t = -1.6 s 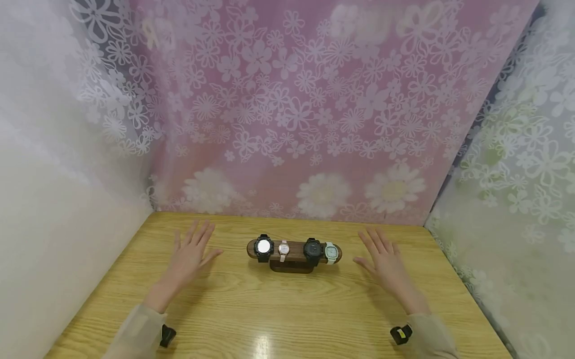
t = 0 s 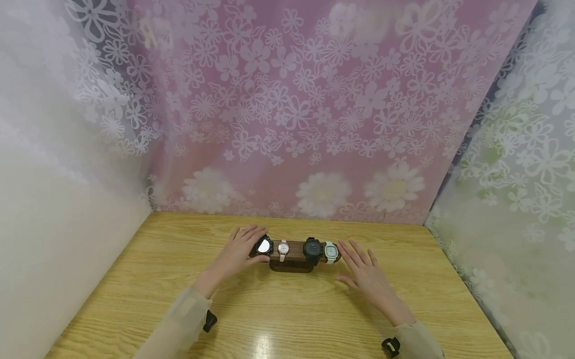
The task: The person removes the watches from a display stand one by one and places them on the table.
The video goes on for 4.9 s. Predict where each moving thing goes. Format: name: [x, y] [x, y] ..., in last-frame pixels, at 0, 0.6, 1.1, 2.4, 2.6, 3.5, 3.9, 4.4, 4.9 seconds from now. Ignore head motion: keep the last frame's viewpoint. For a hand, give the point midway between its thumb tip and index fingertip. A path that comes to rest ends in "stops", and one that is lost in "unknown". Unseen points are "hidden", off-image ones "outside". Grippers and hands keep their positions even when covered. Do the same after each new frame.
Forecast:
black round sports watch with reflective face: [263, 246] [264, 247] [260, 247] [234, 245] [227, 245] [203, 249] [201, 255] [207, 257] [213, 259]
left hand: [275, 243] [277, 247] [272, 248] [247, 245] [240, 244] [215, 249] [214, 255] [221, 257] [228, 260]

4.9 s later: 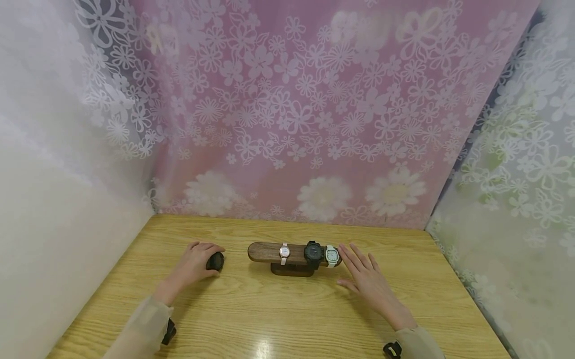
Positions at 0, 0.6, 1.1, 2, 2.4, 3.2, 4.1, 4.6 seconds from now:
small pink watch with white dial: [284, 252] [284, 252] [284, 252] [284, 252] [284, 252] [284, 252] [274, 252] [264, 251]
left hand: [229, 262] [229, 259] [226, 250] [261, 240] [278, 242] [294, 252] [284, 253] [274, 252]

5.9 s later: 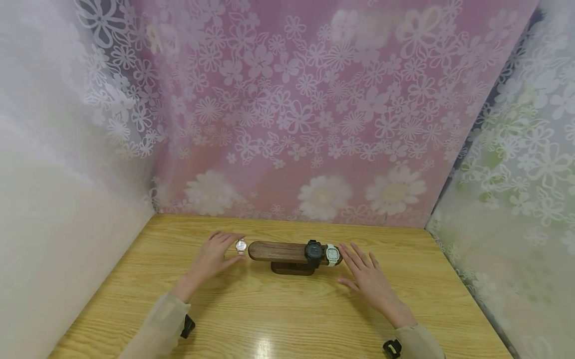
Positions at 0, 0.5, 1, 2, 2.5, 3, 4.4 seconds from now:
small pink watch with white dial: [241, 246] [222, 240] [195, 241] [175, 257] [185, 259] [185, 260] hidden
left hand: [252, 246] [233, 241] [206, 242] [184, 257] [194, 258] [195, 260] [213, 250]

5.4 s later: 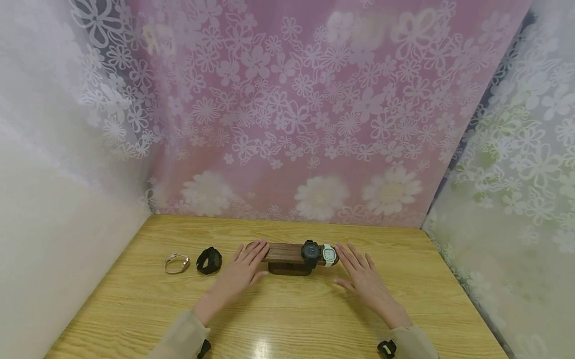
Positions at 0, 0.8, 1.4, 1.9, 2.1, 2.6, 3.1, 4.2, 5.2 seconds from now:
mint green square digital watch: [329, 255] [329, 255] [329, 255] [330, 255] [329, 255] [339, 256] [358, 257] [375, 263] [360, 267]

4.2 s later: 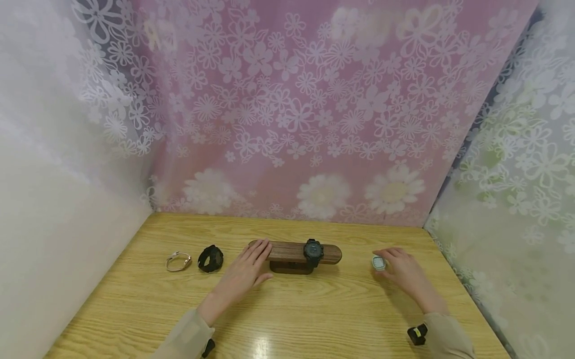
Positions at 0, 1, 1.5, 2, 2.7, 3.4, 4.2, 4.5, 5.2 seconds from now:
mint green square digital watch: [378, 262] [363, 267] [363, 266] [372, 266] stops
black round sports watch with dark face: [313, 250] [313, 250] [313, 250] [313, 250] [313, 250] [313, 251] [317, 251] [323, 251] [339, 252]
right hand: [379, 262] [365, 267] [366, 263] [361, 255] [327, 246] [314, 250] [318, 251] [324, 251] [339, 252]

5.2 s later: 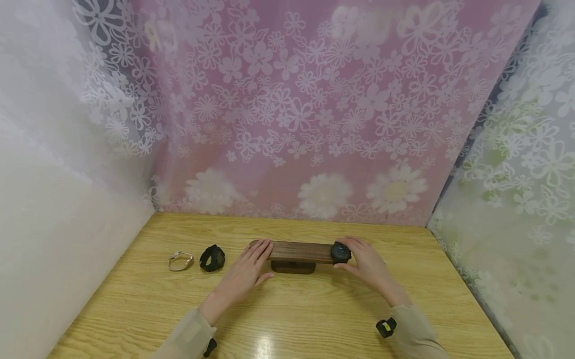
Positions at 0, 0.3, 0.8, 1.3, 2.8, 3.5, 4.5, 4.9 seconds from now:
black round sports watch with dark face: [341, 252] [351, 252] [368, 251] [386, 252] [408, 259] [401, 264] stops
right hand: [341, 252] [351, 251] [368, 251] [387, 253] [409, 258] [403, 263] [402, 262] [399, 260]

